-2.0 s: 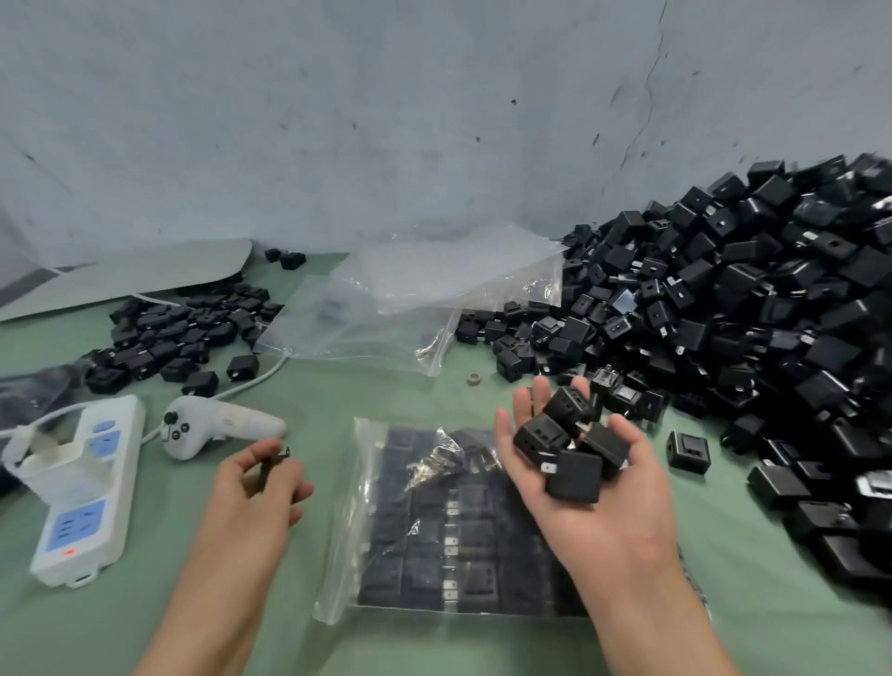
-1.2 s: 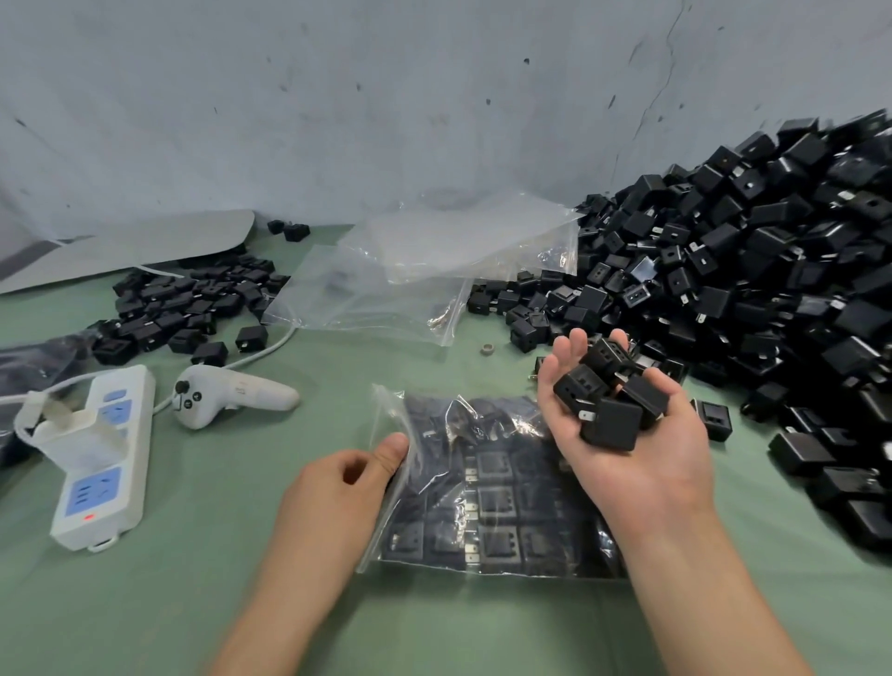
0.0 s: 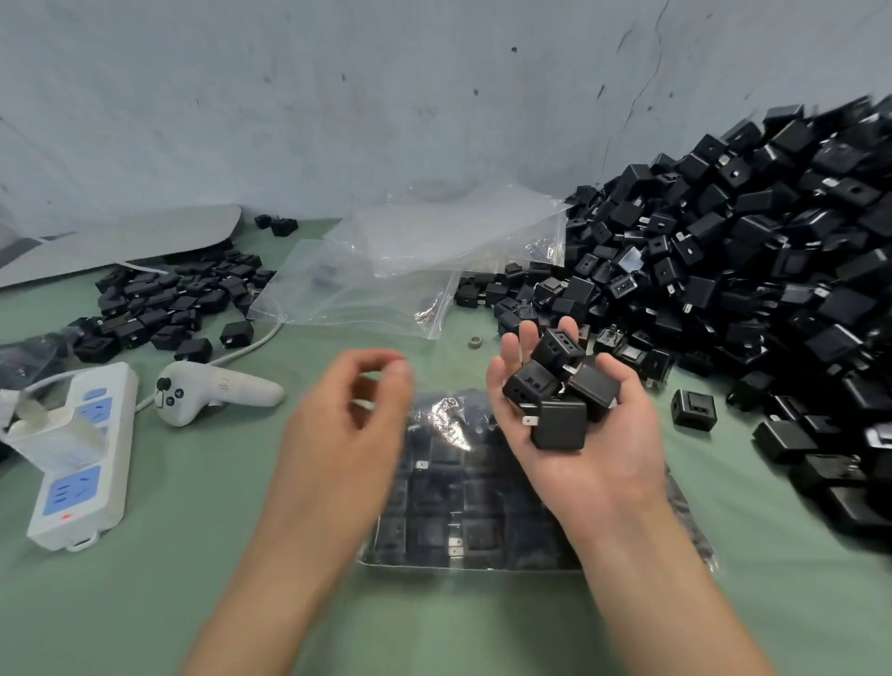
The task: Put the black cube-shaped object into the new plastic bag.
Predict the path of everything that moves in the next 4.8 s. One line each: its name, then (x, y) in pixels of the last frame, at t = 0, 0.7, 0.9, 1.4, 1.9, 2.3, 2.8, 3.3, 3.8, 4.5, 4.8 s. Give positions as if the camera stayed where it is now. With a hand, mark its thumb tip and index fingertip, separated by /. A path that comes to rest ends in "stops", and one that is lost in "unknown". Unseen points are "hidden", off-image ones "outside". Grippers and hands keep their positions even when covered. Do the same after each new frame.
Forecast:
first handful of black chargers: (560, 389) (577, 376) (576, 379) (575, 378) (579, 378) (580, 378) (581, 380) (575, 383) stops
black cube charger: (559, 424) (269, 387) (258, 417) (350, 444) hidden hidden hidden hidden hidden hidden hidden
left hand: (407, 360)/(413, 356) (302, 380)/(276, 368) (286, 414)/(269, 393) (343, 464)/(369, 415) (365, 409)/(340, 384) (388, 436)/(371, 380) (377, 434)/(365, 395) (375, 442)/(376, 397) (381, 451)/(389, 399) (443, 447)/(418, 409) (431, 438)/(417, 402)

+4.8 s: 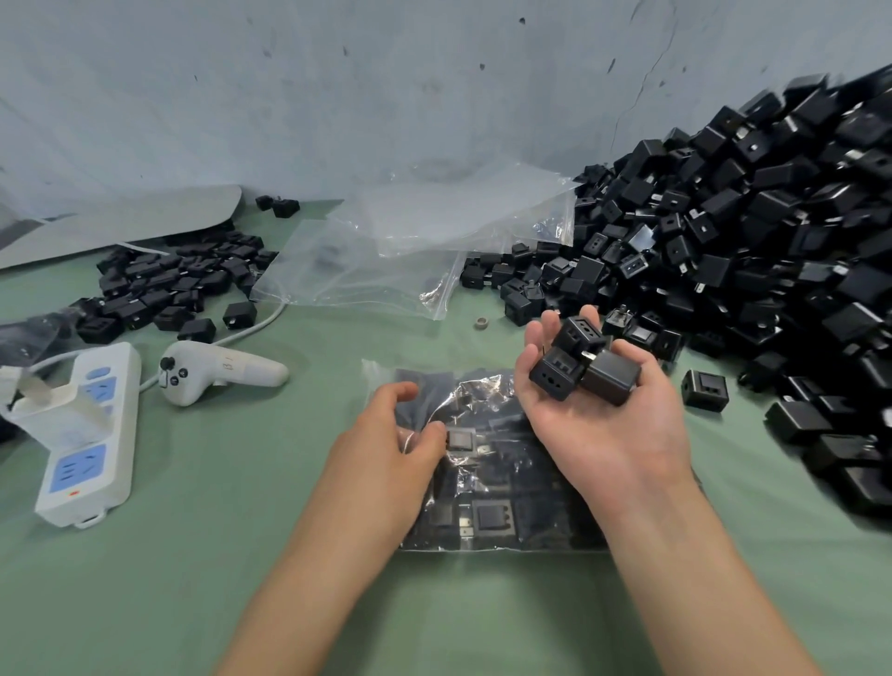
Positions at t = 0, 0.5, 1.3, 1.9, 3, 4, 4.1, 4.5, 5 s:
first handful of black chargers: (583, 362) (583, 362) (536, 358) (607, 359) (597, 362) (545, 361) (534, 364) hidden hidden
black cube charger: hidden hidden (496, 387) (363, 432) hidden hidden hidden hidden hidden
black cube charger: hidden hidden hidden hidden hidden hidden (511, 340) (457, 362) (309, 417)
black cube charger: hidden hidden hidden hidden hidden hidden hidden (515, 373) (563, 347)
left hand: (439, 416)/(425, 380) (439, 417)/(431, 376) (514, 398)/(481, 374) (369, 438)/(342, 431) (385, 416)/(401, 442) (483, 339)/(490, 327) (502, 334)/(501, 315) (503, 327)/(462, 339) (308, 383)/(325, 400)
right hand: (600, 341)/(580, 305) (602, 340)/(582, 305) (543, 329)/(515, 301) (609, 333)/(587, 306) (600, 338)/(579, 310) (545, 334)/(519, 302) (530, 333)/(498, 303) (517, 338)/(490, 311) (554, 325)/(536, 308)

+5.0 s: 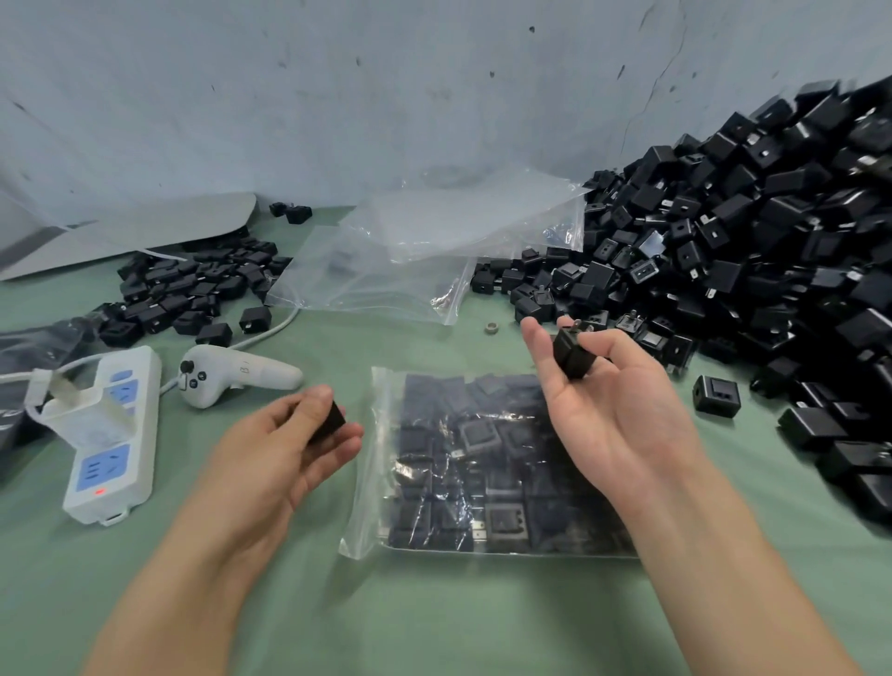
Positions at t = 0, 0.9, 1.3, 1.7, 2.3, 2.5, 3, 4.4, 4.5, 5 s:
black cube charger: (573, 353) (580, 354) (587, 355) (581, 357) (568, 362) (566, 359) (499, 330) (362, 411) (342, 414) (351, 436)
left hand: (323, 387)/(339, 403) (417, 425)/(384, 395) (407, 430)/(379, 385) (409, 424)/(392, 382) (411, 401)/(396, 370) (407, 396)/(397, 371) (393, 348)/(414, 348) (366, 396)/(388, 409) (344, 399)/(366, 405) (359, 459)/(377, 422)
right hand: (565, 332)/(546, 314) (578, 331)/(562, 310) (584, 331)/(569, 312) (579, 334)/(564, 313) (566, 342)/(545, 329) (564, 340)/(540, 324) (499, 311)/(475, 309) (539, 356)/(516, 326) stops

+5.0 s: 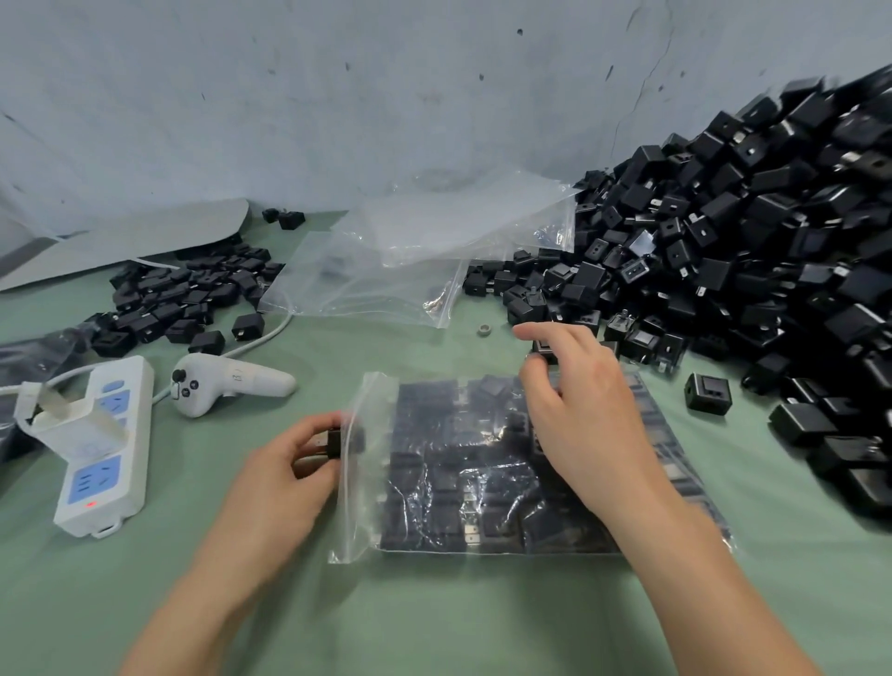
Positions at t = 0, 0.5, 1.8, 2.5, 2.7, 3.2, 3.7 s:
left hand: (353, 465)/(370, 428) (390, 441)/(387, 407) (360, 406)/(365, 381) (536, 321)/(519, 287) (625, 342)/(563, 297) (692, 370)/(648, 309) (671, 335)/(640, 305)
right hand: (533, 355)/(507, 326) (512, 376)/(494, 362) (506, 380)/(487, 369) (669, 356)/(652, 336) (691, 353)/(677, 330) (764, 348)/(749, 321) (774, 346)/(758, 318)

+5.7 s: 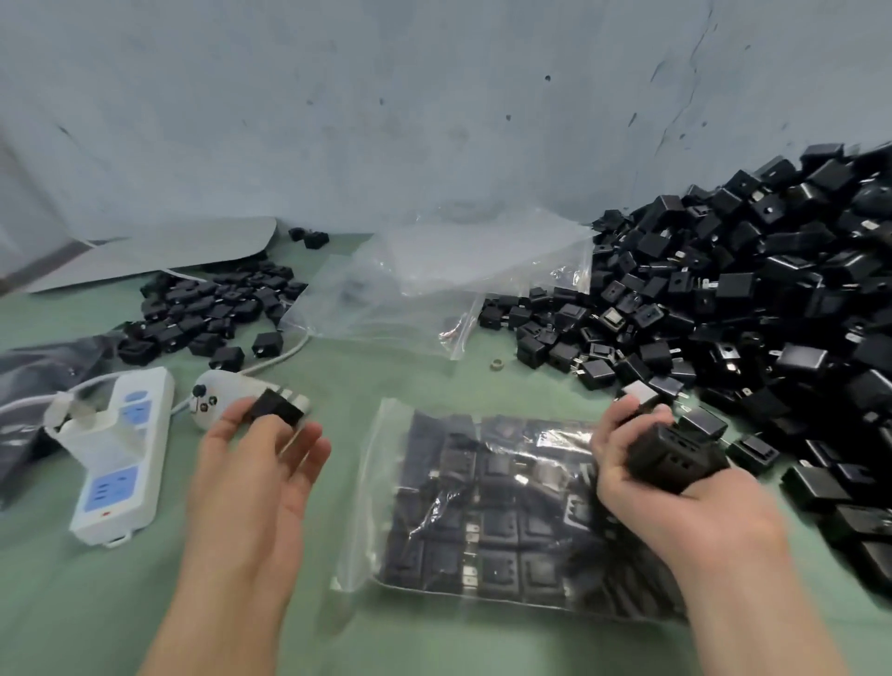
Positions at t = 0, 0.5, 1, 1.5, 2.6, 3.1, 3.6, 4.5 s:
clear zip bag of black chargers: (523, 509) (523, 509) (540, 514) (543, 513) (535, 533) (535, 533) (528, 519) (530, 516)
second handful of black chargers: hidden hidden (706, 440) (717, 447) (594, 428) (657, 424) (647, 423) (630, 427)
black cube charger: (276, 411) (364, 501) hidden hidden hidden hidden hidden hidden
black cube charger: hidden hidden hidden hidden (536, 475) (322, 470) (376, 486) hidden
left hand: (282, 420)/(265, 395) (355, 501)/(366, 495) (390, 484)/(393, 490) (380, 485)/(389, 471) (568, 493)/(537, 450) (318, 477)/(315, 434) (344, 500)/(379, 477) (401, 488)/(397, 476)

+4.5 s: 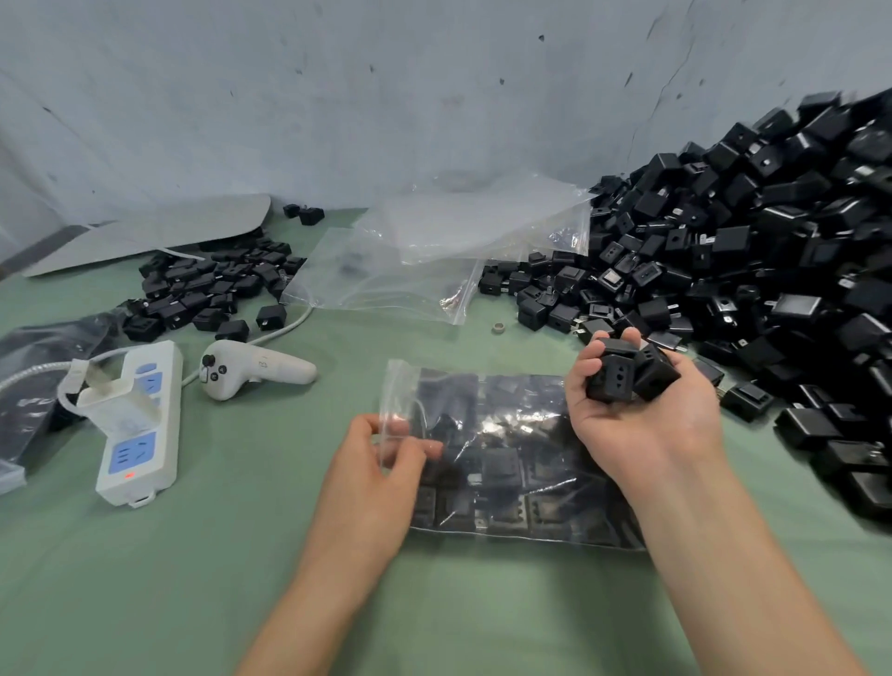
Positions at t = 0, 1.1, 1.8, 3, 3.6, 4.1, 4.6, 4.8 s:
second handful of black chargers: (630, 372) (576, 363) (639, 357) (633, 360) (623, 358) (582, 363) (527, 349) (539, 347)
black cube charger: hidden (451, 378) (361, 441) hidden hidden hidden hidden hidden
black cube charger: hidden hidden hidden hidden hidden hidden (520, 382) (532, 399)
left hand: (412, 438)/(407, 427) (489, 379)/(443, 358) (364, 401)/(375, 427) (418, 433)/(407, 435) (422, 428)/(415, 446) (375, 348)/(377, 338) (537, 393)/(529, 367) (552, 422)/(546, 380)
right hand: (643, 347)/(624, 328) (578, 338)/(563, 318) (641, 338)/(628, 318) (637, 339)/(623, 324) (625, 336)/(610, 317) (579, 331)/(564, 322) (536, 320)/(510, 322) (545, 315)/(520, 309)

